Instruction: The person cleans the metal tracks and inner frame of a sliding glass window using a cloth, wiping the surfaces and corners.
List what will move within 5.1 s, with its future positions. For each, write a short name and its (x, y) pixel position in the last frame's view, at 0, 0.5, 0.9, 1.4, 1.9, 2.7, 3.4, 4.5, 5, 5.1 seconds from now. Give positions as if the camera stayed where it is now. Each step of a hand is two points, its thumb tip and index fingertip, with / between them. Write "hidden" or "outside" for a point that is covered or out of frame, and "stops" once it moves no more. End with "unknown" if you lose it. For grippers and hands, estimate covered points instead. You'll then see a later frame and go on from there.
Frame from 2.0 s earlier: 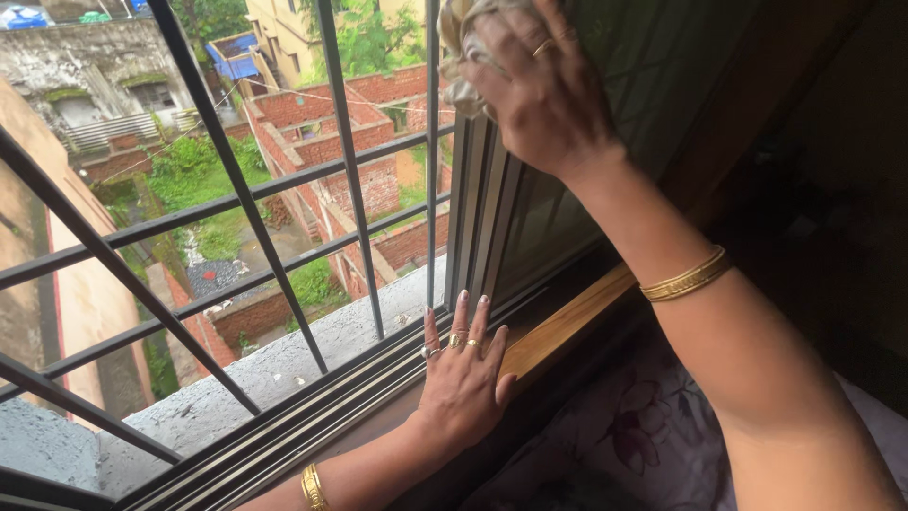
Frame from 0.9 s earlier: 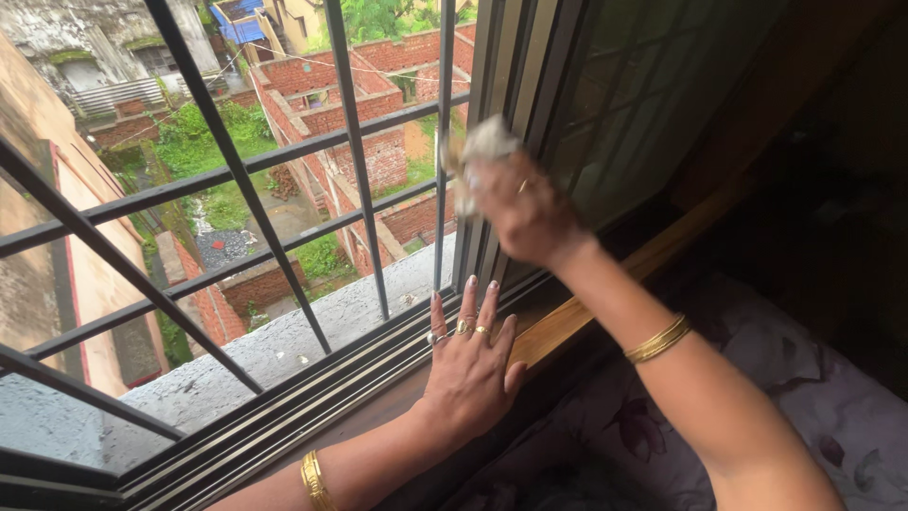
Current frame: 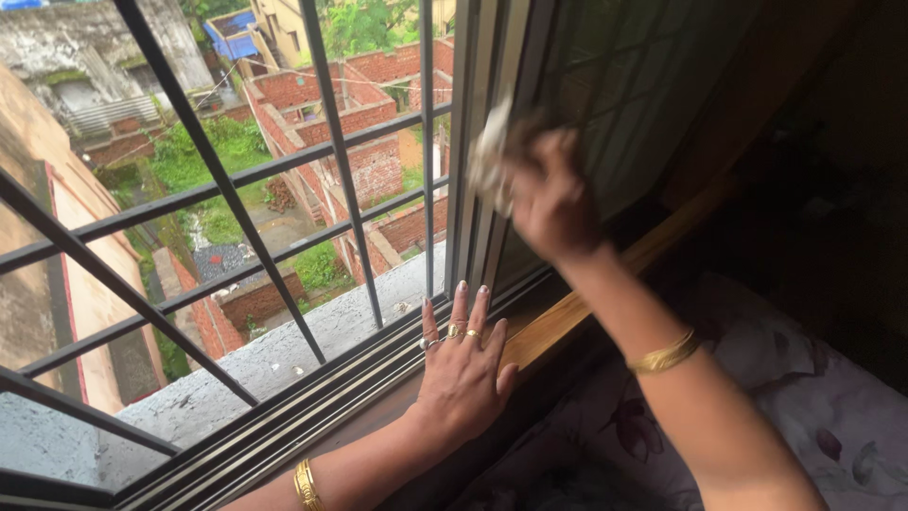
crumpled off-white cleaning cloth: (499, 153) (489, 207) (489, 201) (469, 188) (466, 217) (470, 133) (461, 75) (463, 184) (459, 195) (466, 145)
right hand: (513, 180)/(495, 157) (491, 210)/(484, 201) (491, 220)/(491, 206) (487, 209)/(480, 204) (469, 244)/(460, 231) (469, 168)/(457, 148) (467, 95)/(463, 72) (465, 213)/(457, 203) (461, 217)/(461, 210) (463, 182)/(464, 169)

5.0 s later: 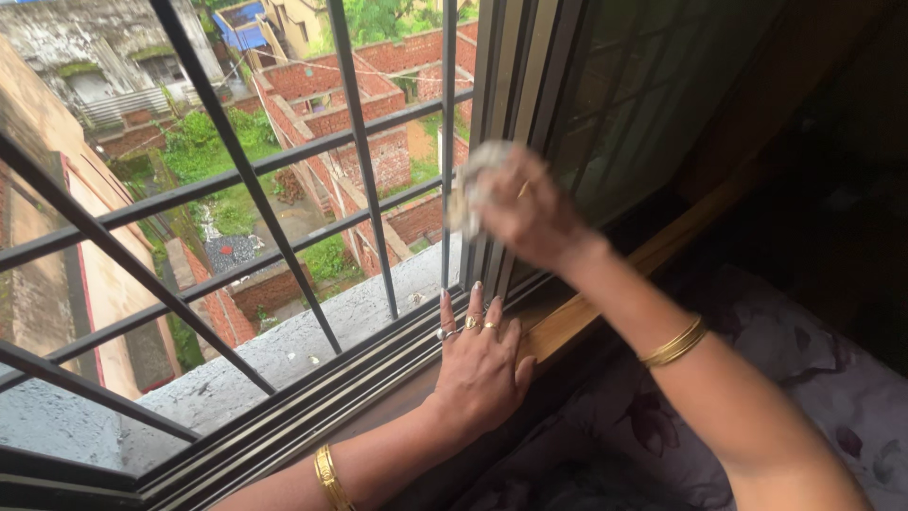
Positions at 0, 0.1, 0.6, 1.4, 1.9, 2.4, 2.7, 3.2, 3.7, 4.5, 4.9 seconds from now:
crumpled off-white cleaning cloth: (477, 185) (485, 132) (470, 258) (472, 230) (483, 162) (471, 257) (481, 190) (469, 258) (486, 145) (485, 165) (470, 240)
right hand: (478, 206)/(478, 200) (481, 170)/(482, 157) (476, 271)/(467, 263) (477, 246)/(468, 234) (481, 191)/(479, 180) (481, 273)/(472, 267) (484, 216)/(474, 207) (480, 269)/(470, 264) (489, 181)/(482, 174) (487, 200)/(481, 188) (480, 257)/(471, 251)

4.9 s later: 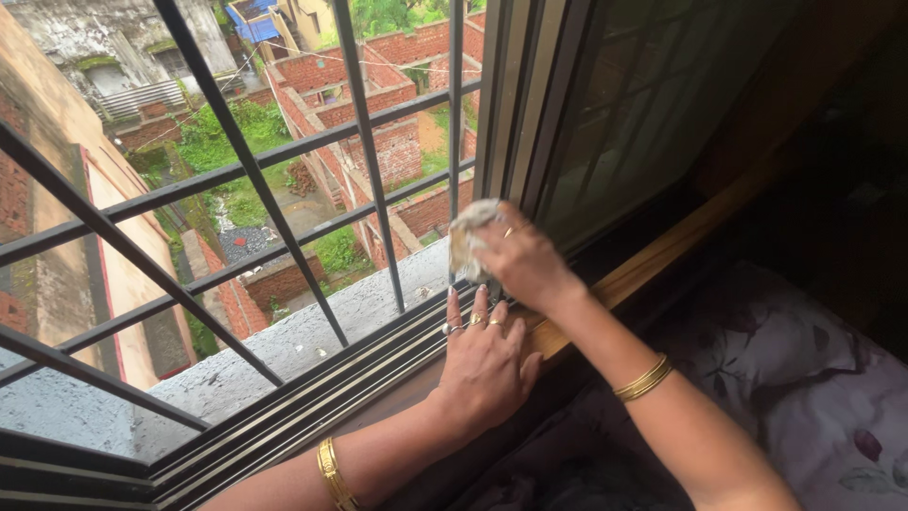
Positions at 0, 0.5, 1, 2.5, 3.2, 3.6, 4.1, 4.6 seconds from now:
crumpled off-white cleaning cloth: (475, 237) (474, 249) (478, 233) (493, 143) (500, 117) (474, 214) (502, 99) (478, 251)
left hand: (535, 360)/(513, 322) (536, 364)/(513, 326) (539, 362)/(515, 325) (514, 389)/(484, 344) (507, 382)/(479, 346) (505, 381)/(478, 353) (503, 377)/(477, 353) (505, 376)/(490, 326)
right hand: (485, 255)/(476, 248) (485, 262)/(476, 258) (495, 250)/(479, 246) (491, 188)/(479, 155) (500, 166)/(484, 153) (487, 246)/(477, 237) (497, 141)/(487, 136) (499, 267)/(483, 265)

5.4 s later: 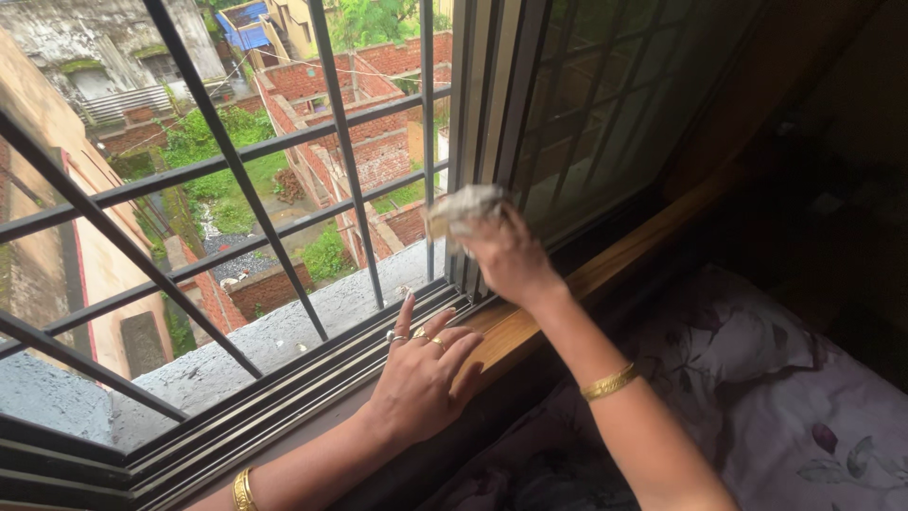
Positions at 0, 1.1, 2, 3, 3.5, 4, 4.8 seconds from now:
crumpled off-white cleaning cloth: (465, 213) (462, 277) (478, 184) (454, 176) (453, 59) (456, 115) (453, 45)
left hand: (476, 368)/(478, 338) outside/(406, 458) (381, 495)/(383, 446) (498, 285)/(450, 256) (492, 284)/(443, 246) (488, 282)/(446, 243) (484, 287)/(441, 247)
right hand: (470, 240)/(453, 235) (474, 279)/(460, 286) (487, 204)/(461, 200) (454, 217)/(441, 192) (459, 123)/(439, 105) (449, 166)/(442, 129) (457, 90)/(439, 62)

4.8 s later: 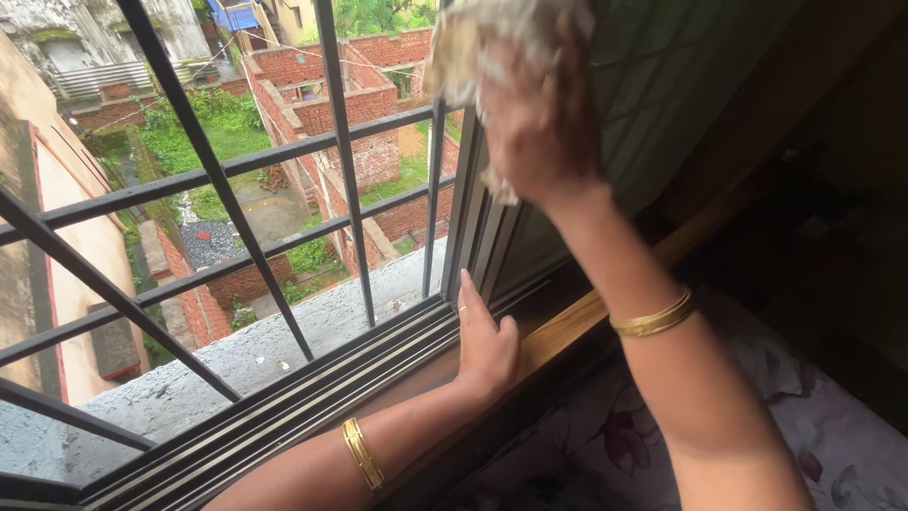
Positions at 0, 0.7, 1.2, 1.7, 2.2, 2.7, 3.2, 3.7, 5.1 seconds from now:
crumpled off-white cleaning cloth: (499, 54) (466, 256) (503, 259) (454, 250) (474, 103) (456, 218) (502, 62) (370, 390) (309, 366)
left hand: (503, 317)/(459, 269) (519, 327)/(469, 263) (538, 306)/(520, 252) (473, 262)/(426, 228) (502, 150)/(466, 88) (472, 253)/(478, 213) (531, 118)/(533, 46) (369, 378)/(367, 347) (310, 453)/(298, 415)
right hand: (498, 105)/(481, 71) (479, 268)/(468, 254) (545, 283)/(502, 259) (500, 227)/(540, 183) (497, 235)/(536, 191) (493, 248)/(535, 193) (510, 240)/(538, 187) (493, 241)/(530, 196) (330, 380)/(301, 378)

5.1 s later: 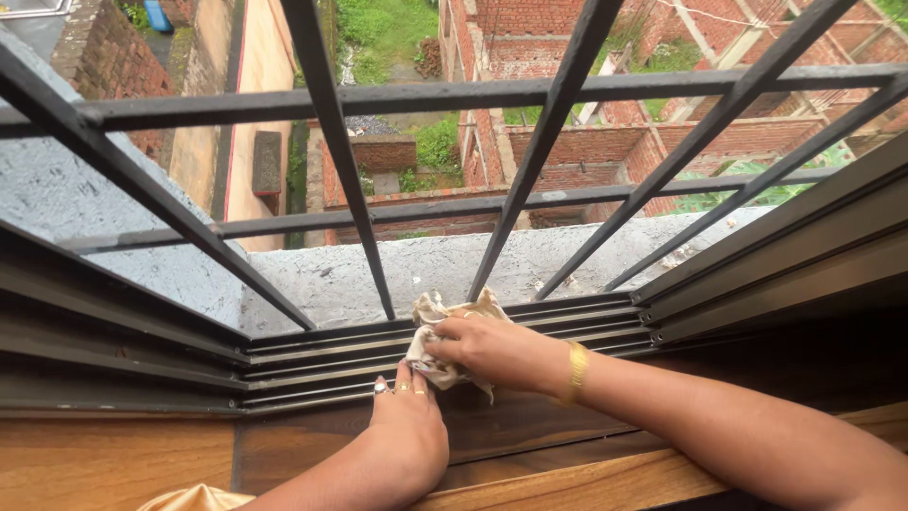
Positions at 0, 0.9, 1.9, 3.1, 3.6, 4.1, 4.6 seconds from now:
crumpled off-white cleaning cloth: (454, 338) (438, 346) (242, 396) (309, 378) (506, 350) (530, 339) (351, 374)
left hand: (430, 434)/(424, 381) (408, 383)/(391, 351) (470, 375)/(481, 320) (462, 333)/(472, 302) (461, 325)/(463, 304) (475, 337)/(486, 310) (470, 344)/(469, 314)
right hand: (471, 363)/(442, 348) (412, 379)/(383, 354) (290, 417)/(249, 407) (346, 400)/(312, 394) (500, 365)/(475, 359) (514, 359)/(511, 349) (430, 383)/(411, 376)

